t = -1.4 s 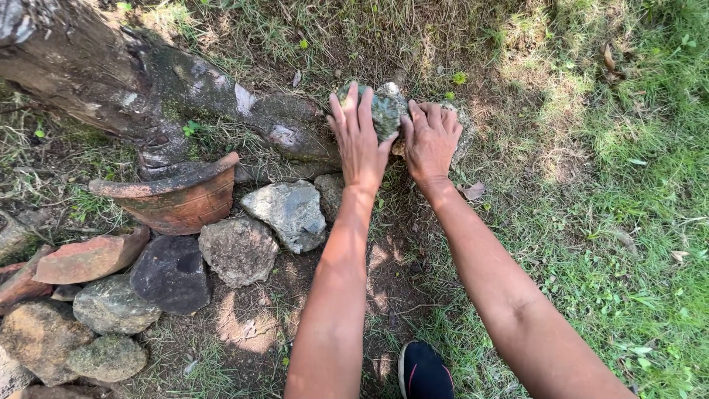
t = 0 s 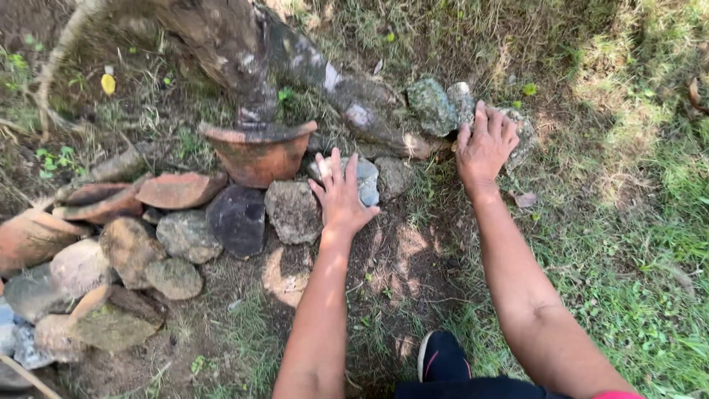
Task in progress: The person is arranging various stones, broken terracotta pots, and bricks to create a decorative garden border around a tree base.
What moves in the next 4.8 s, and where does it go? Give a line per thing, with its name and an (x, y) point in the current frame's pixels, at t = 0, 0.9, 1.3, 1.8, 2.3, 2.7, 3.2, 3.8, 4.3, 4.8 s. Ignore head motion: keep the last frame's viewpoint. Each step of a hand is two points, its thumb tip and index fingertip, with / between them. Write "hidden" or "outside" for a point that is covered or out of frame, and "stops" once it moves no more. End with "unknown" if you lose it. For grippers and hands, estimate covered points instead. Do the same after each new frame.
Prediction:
left hand: (376, 211)/(351, 152) (377, 207)/(353, 155) (376, 211)/(353, 156) (377, 211)/(354, 156) (375, 210)/(351, 155) (317, 218)/(345, 176) (230, 191)/(235, 164) (217, 211)/(217, 173) (227, 179)/(232, 147) (240, 164)/(245, 136)
right hand: (465, 121)/(481, 99) (387, 190)/(395, 160) (385, 196)/(395, 169) (386, 195)/(396, 168) (383, 198)/(392, 171) (381, 201)/(392, 175) (389, 209)/(394, 181) (379, 211)/(376, 177) (321, 150)/(289, 136) (317, 161)/(283, 128)

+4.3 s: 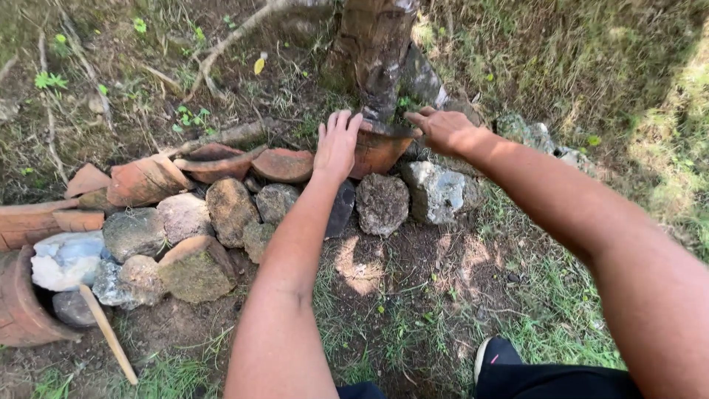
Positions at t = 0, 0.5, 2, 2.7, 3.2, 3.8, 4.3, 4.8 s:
tan triangular stone: (547, 166) (547, 166) (547, 166) (547, 166) (548, 165) (541, 170) (519, 185) (475, 144)
left hand: (343, 146)/(356, 118) (356, 135)/(367, 111) (471, 195)/(481, 164) (473, 194)/(482, 163) (471, 194)/(481, 164) (469, 190)/(477, 160) (465, 192)/(477, 155) (474, 172)/(464, 128)
right hand: (435, 129)/(405, 117) (422, 142)/(398, 111) (558, 232)/(557, 201) (569, 177)/(581, 164) (555, 168)/(581, 154) (555, 170)/(568, 170) (535, 181)/(540, 174) (489, 140)/(486, 129)

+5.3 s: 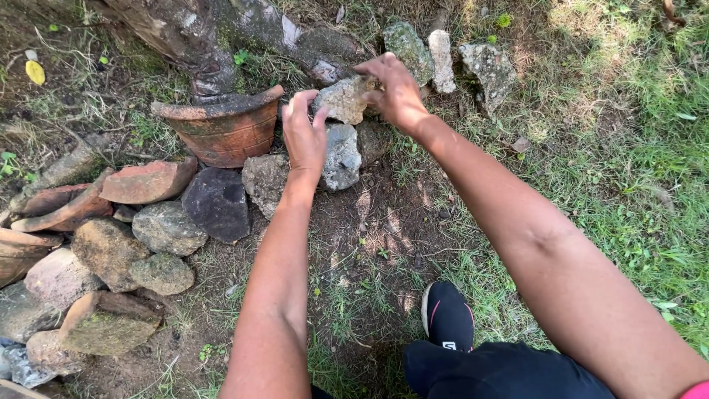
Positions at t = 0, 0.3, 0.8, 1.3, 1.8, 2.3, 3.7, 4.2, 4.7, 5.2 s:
green mossy stone with a white underside: (408, 50) (408, 50) (408, 50) (408, 50) (408, 50) (406, 57) (391, 86) (393, 89) (402, 102) (406, 110)
tan triangular stone: (345, 100) (343, 103) (343, 102) (336, 88) stops
left hand: (327, 107)/(316, 94) (324, 107)/(316, 93) (319, 117)/(308, 98) (319, 113)/(309, 93) (317, 110)/(307, 89) (319, 108)/(309, 85) (310, 90)/(299, 67) (309, 90)/(299, 70) stops
right hand: (362, 94)/(349, 65) (371, 89)/(360, 79) (372, 86)/(359, 74) (399, 79)/(383, 66) (394, 76)/(424, 29) (403, 90)/(422, 48) (408, 106)/(394, 66) (397, 116)/(396, 68) (393, 114)/(413, 61) (393, 118)/(416, 77)

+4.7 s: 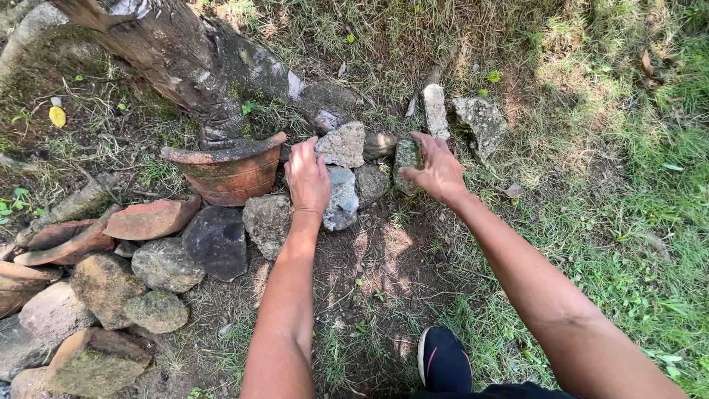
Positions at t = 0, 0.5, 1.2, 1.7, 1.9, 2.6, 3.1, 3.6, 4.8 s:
green mossy stone with a white underside: (407, 165) (410, 173) (398, 206) (379, 221) (379, 219) (381, 215) (395, 218) stops
speckled gray-green angular stone: (481, 124) (481, 124) (481, 124) (481, 124) (481, 124) (481, 124) (481, 124) (502, 118) (510, 114)
left hand: (321, 155)/(313, 138) (320, 157)/(312, 139) (323, 156)/(315, 138) (324, 156)/(316, 139) (326, 155)/(317, 137) (328, 152)/(320, 134) (332, 153)/(323, 134) (338, 152)/(330, 132) (437, 151)/(444, 126)
right hand: (398, 175)/(416, 129) (398, 178)/(419, 143) (394, 207)/(401, 178) (394, 217)/(392, 199) (390, 216)/(390, 197) (394, 202)/(394, 190) (453, 152)/(454, 144) (486, 143)/(529, 115) (485, 141)/(523, 122)

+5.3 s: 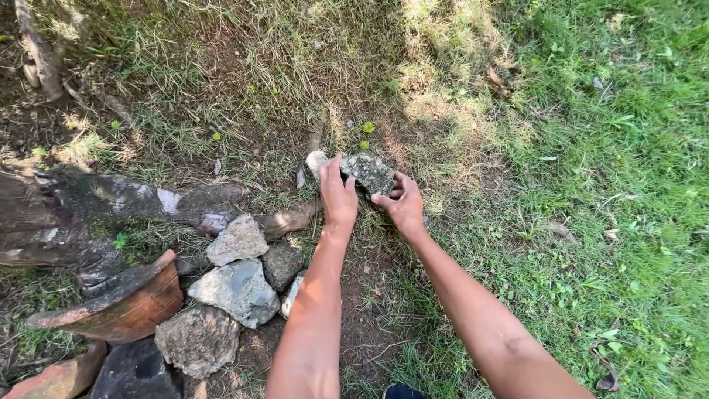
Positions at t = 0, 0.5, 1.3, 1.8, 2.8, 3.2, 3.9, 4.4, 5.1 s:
speckled gray-green angular stone: (369, 174) (364, 197) (353, 211) (355, 218) (356, 247) (348, 260) (357, 266) (341, 279) (340, 275)
left hand: (351, 179)/(340, 154) (346, 220)/(334, 203) (330, 264)/(327, 226) (333, 252)/(331, 235) (322, 249)/(324, 229) (314, 265)/(328, 238) (321, 257)/(334, 241) (320, 261)/(341, 247) (308, 274)/(317, 253)
right hand: (372, 199)/(397, 172) (378, 199)/(390, 181) (363, 206)/(371, 191) (369, 214)/(374, 201) (362, 249)/(365, 229) (355, 259)/(359, 240) (360, 260)/(361, 241) (350, 281)/(362, 271) (357, 280)/(365, 279)

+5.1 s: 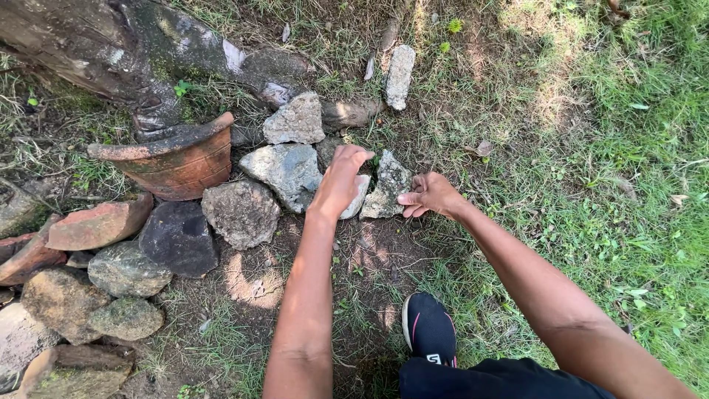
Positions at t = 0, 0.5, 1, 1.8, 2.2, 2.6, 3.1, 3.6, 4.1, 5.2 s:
narrow oblong pale stone: (400, 76) (400, 76) (400, 76) (400, 76) (400, 76) (400, 76) (394, 74) (390, 93) (372, 126) (348, 130)
left hand: (360, 176)/(373, 158) (380, 207)/(363, 169) (387, 212)/(365, 174) (387, 211)/(373, 177) stops
right hand: (402, 196)/(409, 198) (403, 192)/(415, 179) (401, 186)/(407, 170) (396, 183)/(402, 168) (397, 182)/(402, 170) (405, 105)/(409, 96) (396, 99)/(406, 91) (408, 119)/(406, 108) (396, 142)/(394, 121) (382, 135)/(377, 127)

